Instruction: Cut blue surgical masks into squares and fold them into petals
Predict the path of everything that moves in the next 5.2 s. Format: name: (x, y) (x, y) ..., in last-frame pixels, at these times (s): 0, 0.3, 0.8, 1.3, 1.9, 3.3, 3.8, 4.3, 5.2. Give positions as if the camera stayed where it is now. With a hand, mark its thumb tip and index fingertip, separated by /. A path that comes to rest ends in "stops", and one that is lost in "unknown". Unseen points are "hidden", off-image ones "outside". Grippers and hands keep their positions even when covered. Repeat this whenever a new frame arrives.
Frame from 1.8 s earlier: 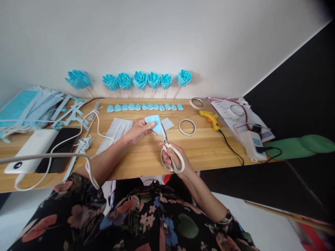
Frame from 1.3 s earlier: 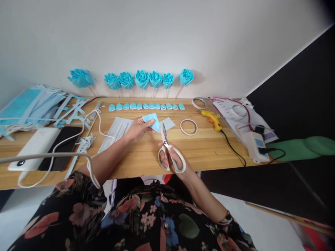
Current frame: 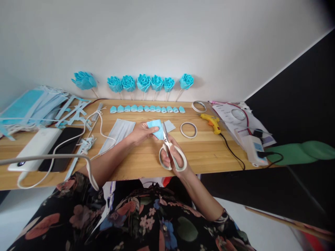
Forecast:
white-handled scissors: (169, 146) (169, 149) (167, 150) (168, 146) (168, 147) (204, 142) (209, 145) (214, 148) (214, 148)
stack of blue and white mask squares: (156, 129) (156, 130) (157, 132) (159, 134) (158, 134) (158, 136) (157, 135) (156, 130) (160, 129)
right hand: (170, 145)/(163, 134) (170, 149)/(165, 135) (169, 151)/(163, 138) (170, 146)/(163, 134) (170, 148)/(164, 134) (202, 148)/(203, 138) (192, 139)/(190, 129) (152, 128)/(152, 123) (162, 123)/(161, 124)

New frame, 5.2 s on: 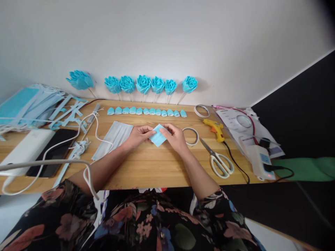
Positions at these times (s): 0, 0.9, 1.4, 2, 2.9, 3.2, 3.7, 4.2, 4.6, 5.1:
stack of blue and white mask squares: (159, 135) (173, 124) (158, 137) (159, 136) (180, 121) (187, 119) (181, 121) (167, 127) (155, 129) (160, 134)
white mask square: (168, 137) (168, 137) (168, 137) (168, 137) (168, 137) (168, 137) (164, 134) (156, 140) (154, 141) (151, 142)
left hand: (159, 132)/(155, 134) (156, 128)/(151, 133) (156, 128)/(154, 133) (158, 133)/(157, 134) (158, 132)/(155, 134) (161, 128)/(159, 130) (160, 128)/(158, 128) (157, 132)/(155, 129) (153, 126)/(155, 130) (157, 134)/(158, 136)
right hand: (160, 129)/(160, 129) (176, 120)/(174, 121) (159, 133)/(159, 133) (158, 132)/(159, 131) (187, 115)/(184, 118) (192, 114)/(190, 117) (189, 115)/(188, 118) (170, 124)/(168, 125) (153, 136)/(152, 135) (158, 131)/(161, 129)

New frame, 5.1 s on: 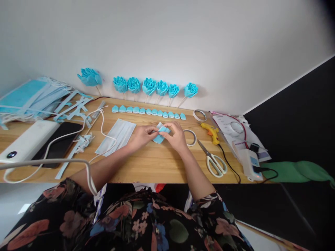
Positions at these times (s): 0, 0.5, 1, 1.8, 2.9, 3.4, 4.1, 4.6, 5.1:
left hand: (159, 132)/(160, 135) (160, 130)/(157, 133) (157, 125)/(155, 133) (161, 133)/(160, 133) (161, 134)/(163, 125) (161, 134)/(163, 125) (162, 133)/(159, 133) (157, 132)/(156, 127) (156, 130)/(153, 131)
right hand: (161, 130)/(163, 128) (172, 124)/(170, 126) (154, 135)/(153, 133) (162, 129)/(162, 130) (163, 130)/(164, 129) (163, 131)/(163, 126) (160, 133)/(161, 126) (162, 133)/(160, 120) (161, 132)/(160, 118)

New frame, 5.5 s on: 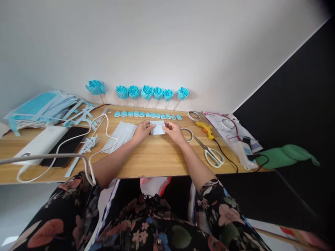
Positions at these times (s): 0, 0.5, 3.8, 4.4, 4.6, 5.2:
stack of blue and white mask squares: (158, 128) (160, 128) (165, 124) (167, 123) (166, 124) (163, 127)
left hand: (157, 125)/(154, 125) (159, 125)/(158, 124) (167, 182)/(171, 179) (164, 125)/(159, 109) (166, 124)/(164, 119) (160, 129)/(158, 129)
right hand: (162, 127)/(160, 125) (160, 127)/(162, 130) (165, 123)/(166, 121) (165, 123)/(166, 121) (164, 124)/(165, 122) (163, 130)/(162, 125)

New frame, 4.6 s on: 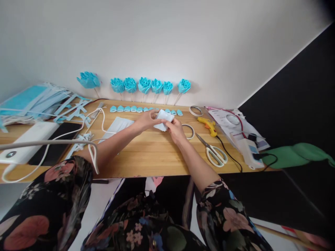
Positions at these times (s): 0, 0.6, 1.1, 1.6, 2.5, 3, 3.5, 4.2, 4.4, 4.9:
stack of blue and white mask squares: (164, 120) (161, 123) (157, 122) (153, 123) (155, 123) (158, 121) (158, 124) (157, 121) stops
left hand: (164, 120)/(162, 114) (158, 126)/(156, 125) (156, 120)/(155, 121) (154, 119)/(153, 121) (153, 113)/(153, 120) (155, 117)/(154, 122) (154, 115)/(154, 119) (153, 115)/(154, 120) (153, 115)/(153, 121) (152, 112)/(154, 120)
right hand: (162, 119)/(163, 117) (161, 126)/(161, 121) (157, 124)/(158, 122) (160, 123)/(160, 117) stops

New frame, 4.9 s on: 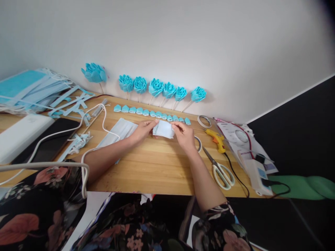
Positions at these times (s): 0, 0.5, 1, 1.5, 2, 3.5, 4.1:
left hand: (161, 121)/(162, 128) (163, 125)/(162, 128) (166, 130)/(163, 131) (166, 130)/(161, 133) (164, 125)/(161, 131) (162, 122)/(159, 128) (162, 121)/(160, 132)
right hand: (173, 125)/(169, 125) (174, 126)/(172, 127) (167, 128)/(165, 124) (168, 128)/(168, 130) (172, 125)/(173, 127) (168, 132)/(171, 134) (168, 128)/(168, 130)

